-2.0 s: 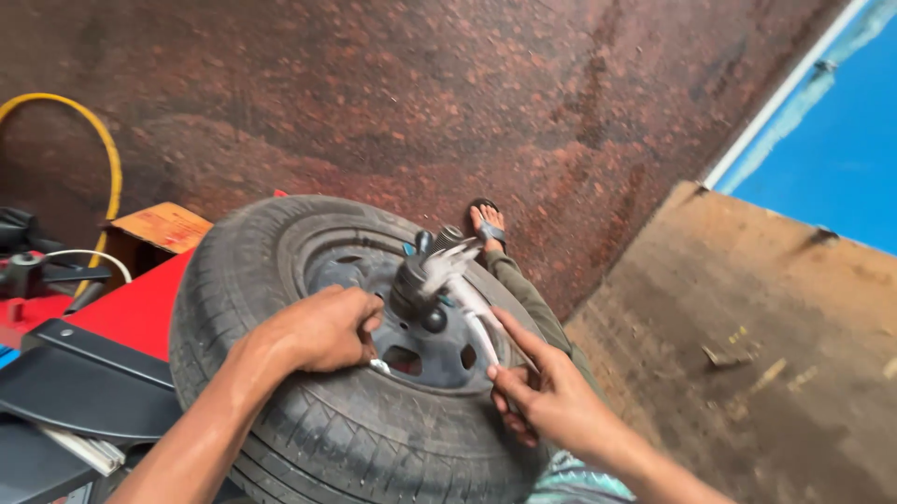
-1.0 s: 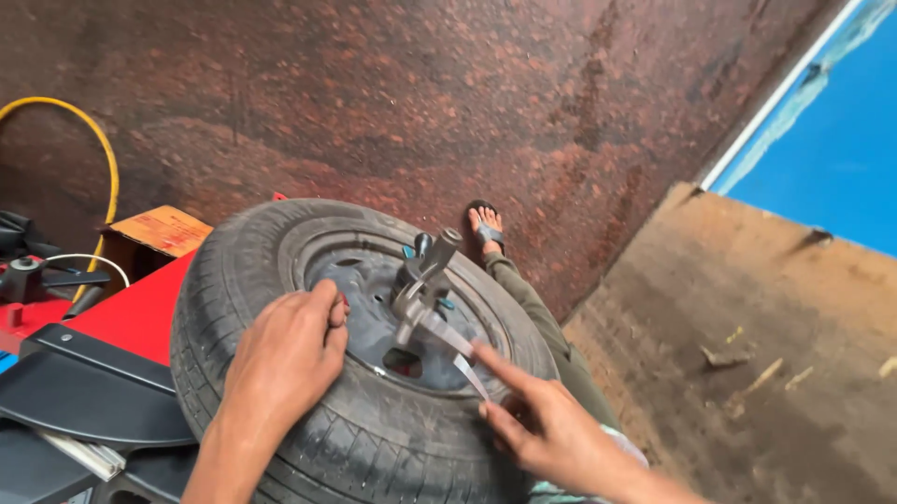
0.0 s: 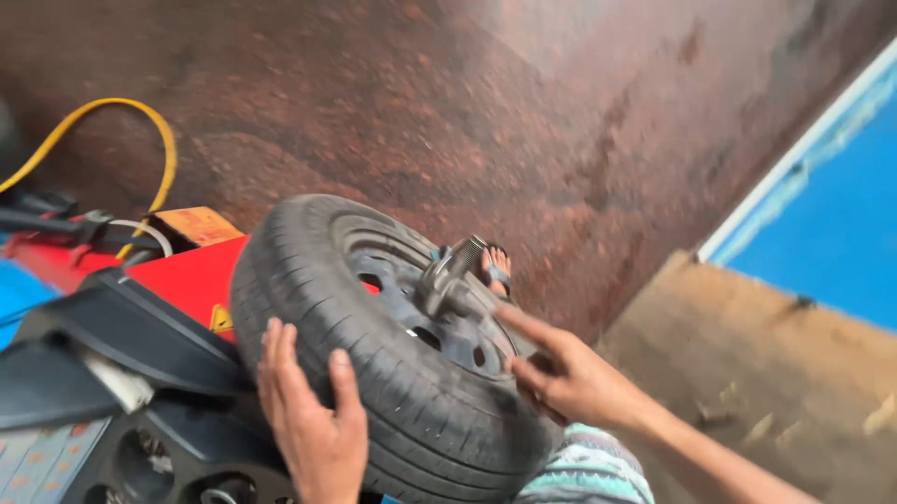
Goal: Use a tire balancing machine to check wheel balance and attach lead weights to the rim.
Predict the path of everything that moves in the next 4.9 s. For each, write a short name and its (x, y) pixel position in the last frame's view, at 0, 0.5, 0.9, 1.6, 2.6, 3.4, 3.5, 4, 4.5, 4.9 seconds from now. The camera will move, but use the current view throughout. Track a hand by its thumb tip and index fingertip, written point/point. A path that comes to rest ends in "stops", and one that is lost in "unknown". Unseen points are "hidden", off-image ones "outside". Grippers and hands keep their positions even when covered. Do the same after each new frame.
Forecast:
car wheel with black tire: (392, 350) (434, 377) (395, 435) hidden (405, 411) (405, 407) (407, 411) (414, 348) (404, 333) (402, 328)
metal wheel weight pliers: (479, 311) (509, 318) (413, 324) (316, 330) (338, 259) (331, 257) (338, 253) (319, 229) (316, 209) (310, 201)
left hand: (344, 357)/(294, 330) (414, 472)/(376, 430) outside/(394, 476) unknown
right hand: (504, 380)/(490, 318) (537, 385)/(575, 329) unknown

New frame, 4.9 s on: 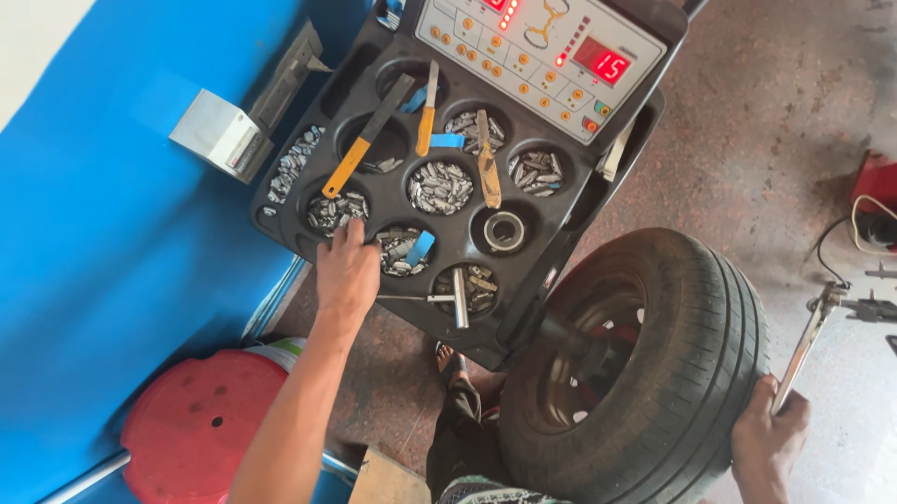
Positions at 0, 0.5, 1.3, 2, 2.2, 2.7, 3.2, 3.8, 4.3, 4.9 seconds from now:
metal wheel weight pliers: (809, 343) (816, 374) (638, 382) (621, 362) (620, 360) (632, 364) (631, 366) (621, 350) (742, 339) (698, 280)
small lead wheel weight: hidden (383, 260) (586, 353) (629, 365) (631, 368) (648, 378) (647, 382) (590, 373) (557, 367) (615, 334)
left hand: (375, 257)/(375, 251) (386, 268)/(381, 260) (595, 368)/(593, 342) (627, 378)/(626, 359) (625, 376)/(624, 361) (636, 388)/(639, 375) (635, 390)/(639, 377) (631, 376)/(628, 366) (554, 367)/(553, 358) (612, 337)/(610, 335)
right hand: (766, 381)/(775, 400) (771, 403)/(787, 410) (602, 451)/(620, 444) (608, 432)/(606, 413) (610, 429)/(605, 410) (608, 428)/(608, 408) (606, 412)/(603, 398) (605, 414)/(589, 403) (723, 388)/(701, 357) (693, 357)/(691, 320)

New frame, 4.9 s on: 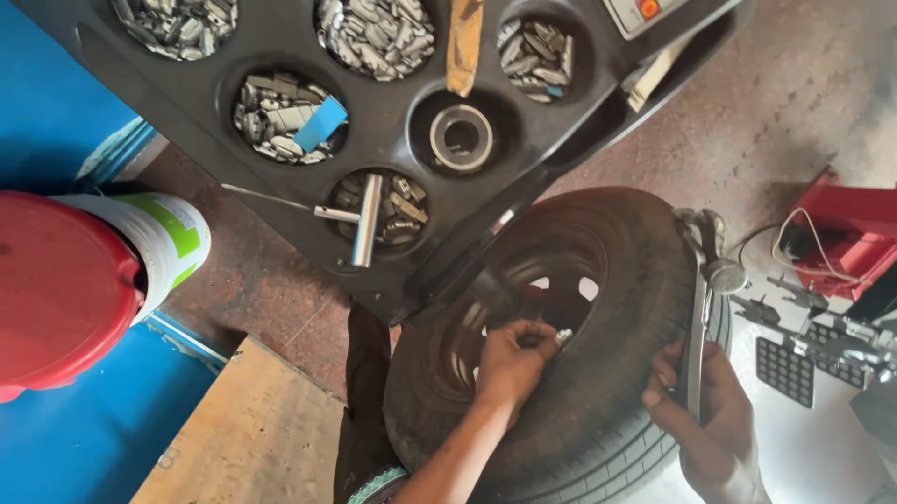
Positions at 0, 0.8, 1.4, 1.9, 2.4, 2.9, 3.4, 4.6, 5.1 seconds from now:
metal wheel weight pliers: (701, 308) (589, 255) (555, 235) (579, 303) (552, 247) (563, 282) (522, 234) hidden hidden
small lead wheel weight: (563, 336) (565, 329) (561, 335) (562, 330) (570, 327) (581, 327) hidden hidden hidden
left hand: (559, 339)/(556, 335) (557, 340)/(551, 331) (550, 343)/(531, 342) (553, 336)/(533, 341) (559, 334)/(537, 338) (562, 336)/(544, 338) (554, 259)/(529, 240) unknown
right hand: (655, 403)/(669, 354) (643, 335)/(621, 254) (648, 313)/(604, 263) (662, 337)/(602, 289) (669, 336)/(609, 270) (678, 338)/(611, 289) (546, 409)/(587, 311) unknown

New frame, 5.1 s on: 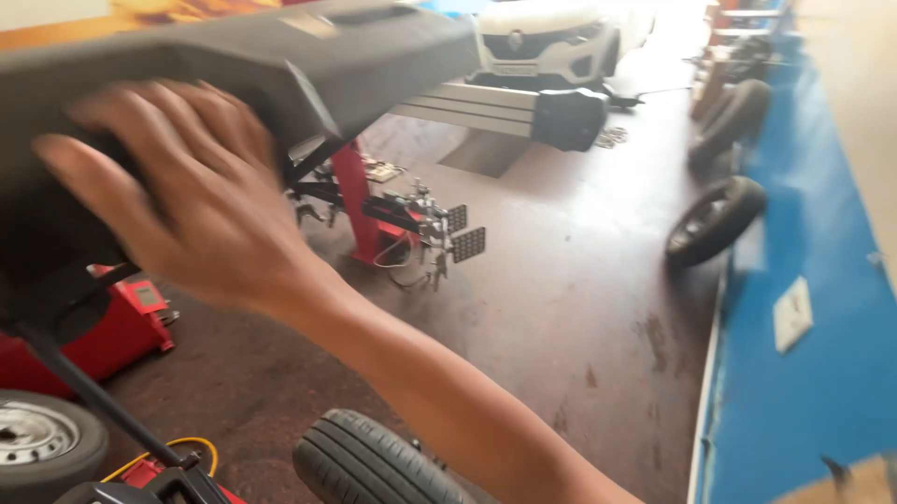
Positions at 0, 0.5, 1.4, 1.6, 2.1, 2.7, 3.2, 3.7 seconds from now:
dark gray balancer hood: (210, 105) (396, 393) (393, 451) (393, 489) stops
right hand: (101, 185)/(125, 138) outside/(637, 479) outside outside outside outside outside outside

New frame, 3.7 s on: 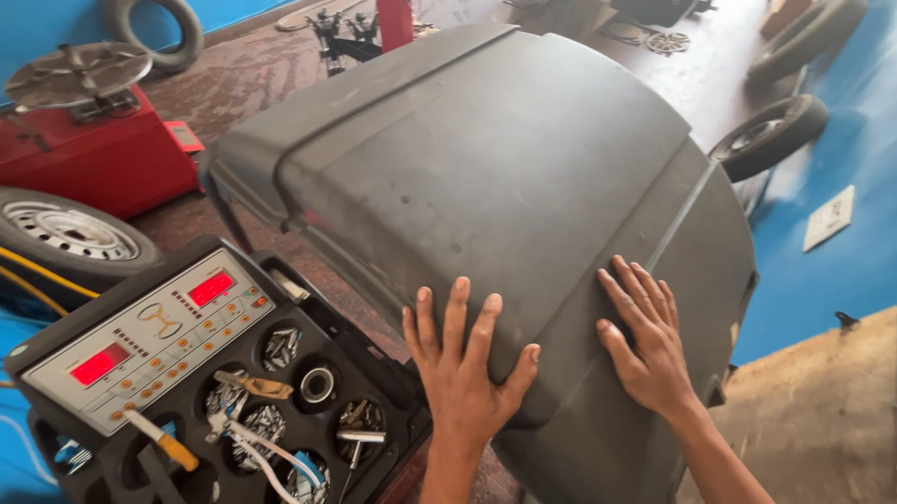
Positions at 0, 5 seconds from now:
left hand: (532, 344)/(494, 299) (554, 336)/(519, 301)
right hand: (602, 326)/(604, 273) (621, 310)/(623, 302)

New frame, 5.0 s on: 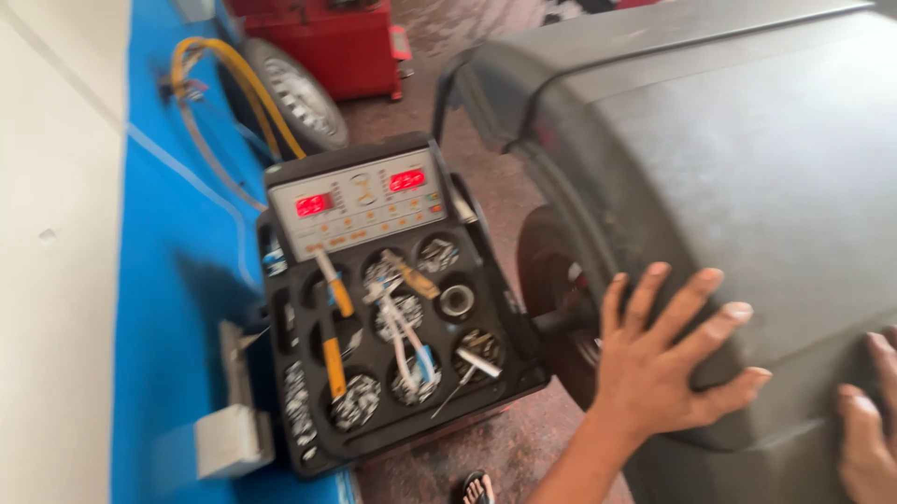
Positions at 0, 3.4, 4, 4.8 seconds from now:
dark gray balancer hood: (729, 210) (729, 210) (729, 210) (771, 262)
left hand: (758, 374)/(732, 318) (820, 408)/(808, 355) (810, 472)/(739, 371) (706, 484)/(603, 424)

